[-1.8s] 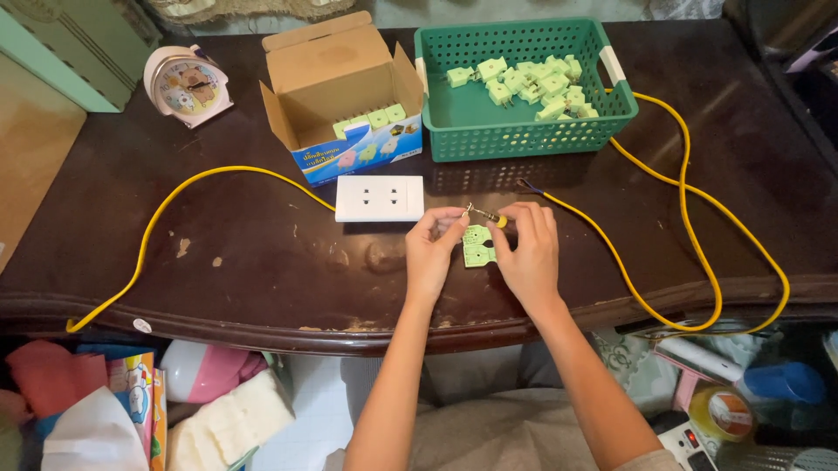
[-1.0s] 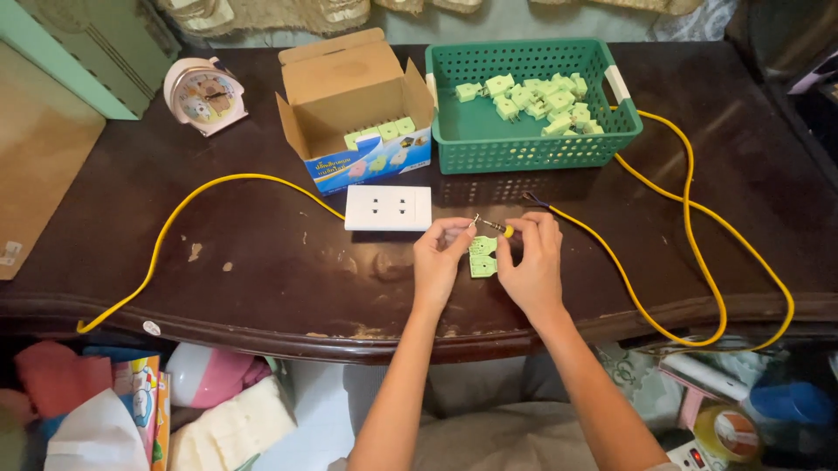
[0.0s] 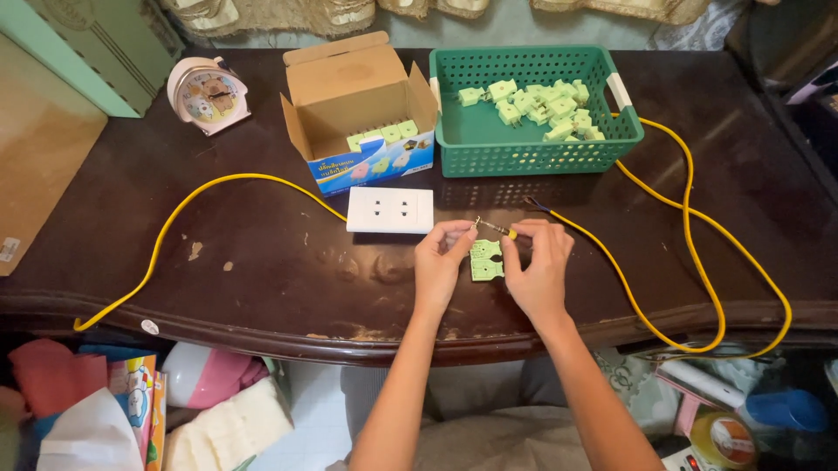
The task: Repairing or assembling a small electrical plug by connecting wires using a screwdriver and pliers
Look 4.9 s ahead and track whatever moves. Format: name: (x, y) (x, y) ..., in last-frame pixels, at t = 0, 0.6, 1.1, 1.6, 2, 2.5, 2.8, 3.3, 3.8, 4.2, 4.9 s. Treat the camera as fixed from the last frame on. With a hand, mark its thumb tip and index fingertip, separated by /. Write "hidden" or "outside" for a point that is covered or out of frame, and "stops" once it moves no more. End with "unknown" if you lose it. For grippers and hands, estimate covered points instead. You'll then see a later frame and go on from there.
red and yellow screwdriver: (513, 234) (587, 203) (601, 205) stops
yellow electrical cable: (584, 230) (584, 230) (579, 226) (542, 250) (541, 251) (543, 252) (548, 251) (546, 254) (544, 262) stops
brass plug pin: (475, 222) (478, 224) (483, 226) (473, 235) (473, 236) (464, 239) (454, 239) (458, 245) (447, 237) (450, 240) (455, 244)
left hand: (475, 233)/(471, 223) (473, 235)/(471, 230) (477, 235)/(474, 231) (470, 239)/(464, 222) (468, 243)/(461, 226) (458, 244)/(460, 233) (452, 248)/(443, 248) (446, 248)/(437, 251) (434, 240)/(430, 244) (439, 247)/(436, 242) (446, 249)/(446, 240)
right hand: (505, 239)/(515, 232) (580, 210)/(590, 201) (570, 223)/(579, 223) (524, 249)/(524, 245) (525, 251)/(525, 247) (528, 250)/(523, 248) (534, 248)/(530, 246) (533, 252)/(528, 251) (529, 260)/(522, 258) (525, 259)/(517, 260) (522, 256)/(513, 257)

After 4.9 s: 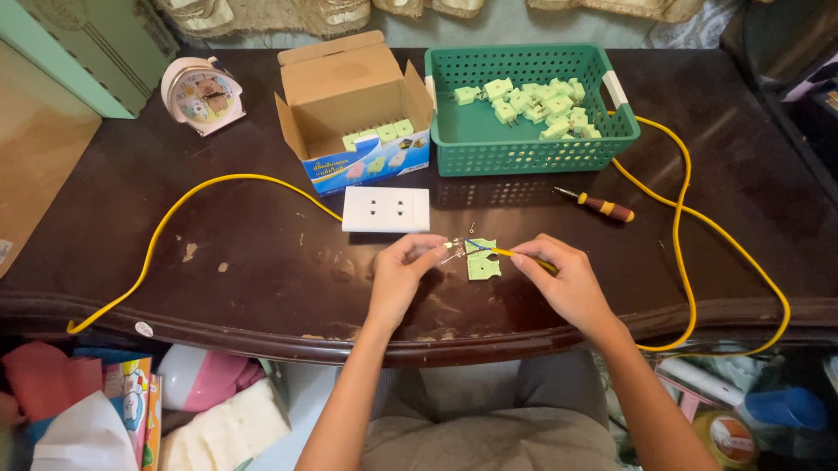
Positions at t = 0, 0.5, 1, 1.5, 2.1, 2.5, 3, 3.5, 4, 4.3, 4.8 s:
left hand: (443, 249)/(443, 240) (442, 250)/(444, 233) (449, 248)/(459, 247) (454, 247)/(461, 254) (459, 253)/(462, 254) (455, 251)/(456, 257) (471, 254)/(471, 243) (470, 256)/(467, 253) (477, 283)/(472, 268) (476, 296)/(468, 287) (480, 297)/(481, 272)

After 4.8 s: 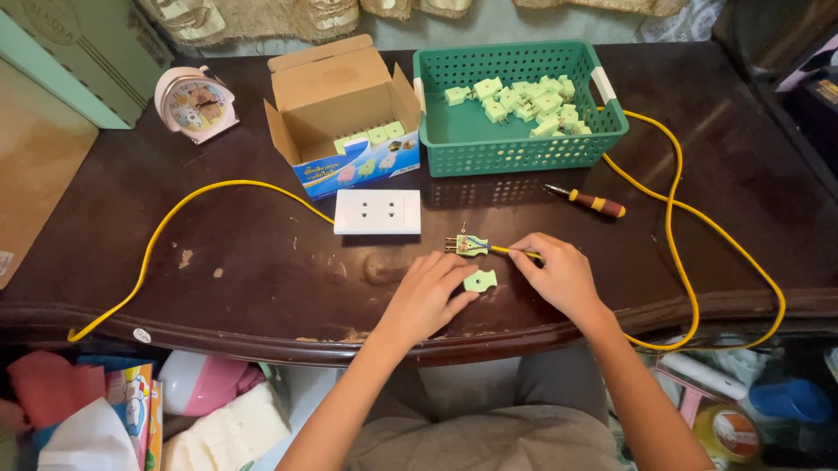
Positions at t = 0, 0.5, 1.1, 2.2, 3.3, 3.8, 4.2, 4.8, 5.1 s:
yellow electrical cable: (529, 254) (529, 255) (529, 255) (534, 257) (550, 282) (543, 290) stops
light green plug base half: (471, 245) (476, 248) (475, 248) (491, 223) (478, 228) (463, 228) (458, 227) (465, 220) (471, 208)
light green plug cover half: (481, 280) (477, 244) (477, 245) (491, 221) (478, 225) (465, 226) (460, 225) (465, 220) (472, 207)
brass plug pin: (450, 239) hidden hidden (479, 206) (466, 212) (454, 213) (447, 210) (456, 201) (468, 190)
left hand: (475, 298)/(475, 273) (468, 254)/(470, 243) (466, 257)/(466, 248) (462, 245)/(460, 217) (469, 234)/(461, 239) (465, 235)/(454, 232) (454, 229)/(447, 224) (456, 229)/(458, 215) (477, 239)/(473, 216)
right hand: (514, 253)/(512, 253) (513, 253)/(512, 251) (514, 253)/(513, 251) (491, 234)/(503, 230) (479, 238)/(478, 234) (471, 240)/(462, 238) (464, 237)/(455, 236) (471, 227)/(460, 227) (482, 221)/(474, 211)

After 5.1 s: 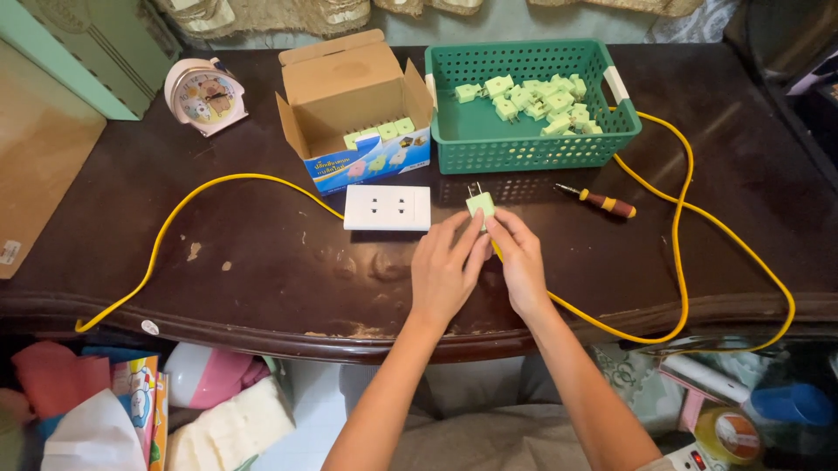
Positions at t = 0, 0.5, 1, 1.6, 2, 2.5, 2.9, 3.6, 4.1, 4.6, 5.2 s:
red and yellow screwdriver: (600, 200) (600, 200) (600, 200) (600, 200) (600, 200) (600, 200) (577, 202) (497, 223) (497, 222) (502, 215) (505, 223)
yellow electrical cable: (550, 294) (546, 278) (480, 239) (484, 236) (582, 325) (506, 252) (503, 252) (496, 249) (500, 254) stops
light green plug base half: (481, 207) (482, 190) (460, 199) (472, 200) (468, 198) (470, 202) (467, 201) (467, 202) (470, 202) (474, 202) (478, 205)
light green plug cover half: (481, 205) (482, 188) (460, 198) (472, 199) (468, 197) (470, 202) (467, 201) (467, 202) (470, 202) (474, 202) (478, 205)
brass plug pin: (478, 188) (482, 172) (460, 181) (467, 183) (463, 182) (464, 183) (461, 182) (464, 183) (468, 184) (475, 187) (484, 189)
left hand: (486, 237)/(482, 214) (488, 206)/(478, 189) (461, 210)/(458, 202) (469, 210)/(472, 205) (465, 207)/(471, 206) (465, 207)/(471, 208) (462, 208)/(465, 206) (462, 209)/(463, 203) (465, 209)/(466, 201) (471, 211)/(470, 203) (477, 213)/(474, 204)
right hand: (490, 220)/(482, 210) (472, 244)/(481, 195) (472, 226)/(478, 219) (475, 205)/(480, 205) (473, 217)/(471, 208) (535, 194)/(538, 173) (579, 209)/(587, 202) (489, 232)/(499, 218) (490, 218)/(495, 212) (498, 213)/(507, 220) (500, 219)/(509, 230)

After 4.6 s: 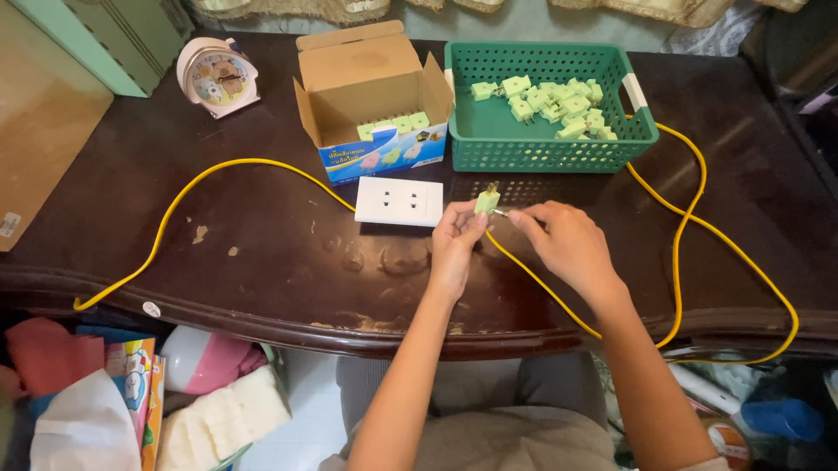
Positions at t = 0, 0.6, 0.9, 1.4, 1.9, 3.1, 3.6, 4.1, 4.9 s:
red and yellow screwdriver: (519, 217) (522, 226) (526, 234) (523, 234) (522, 242) (509, 244) (510, 262) (494, 246) (559, 211)
yellow electrical cable: (513, 258) (513, 261) (516, 264) (516, 264) (514, 264) (489, 235) (490, 239) (544, 280) (513, 260)
right hand: (513, 215)/(521, 223) (515, 221)/(522, 233) (522, 211)/(519, 233) (518, 224)/(520, 250) (512, 240)/(518, 247) (510, 226)/(512, 248) (502, 225)/(485, 250) (493, 229)/(487, 243) (536, 220)/(557, 204)

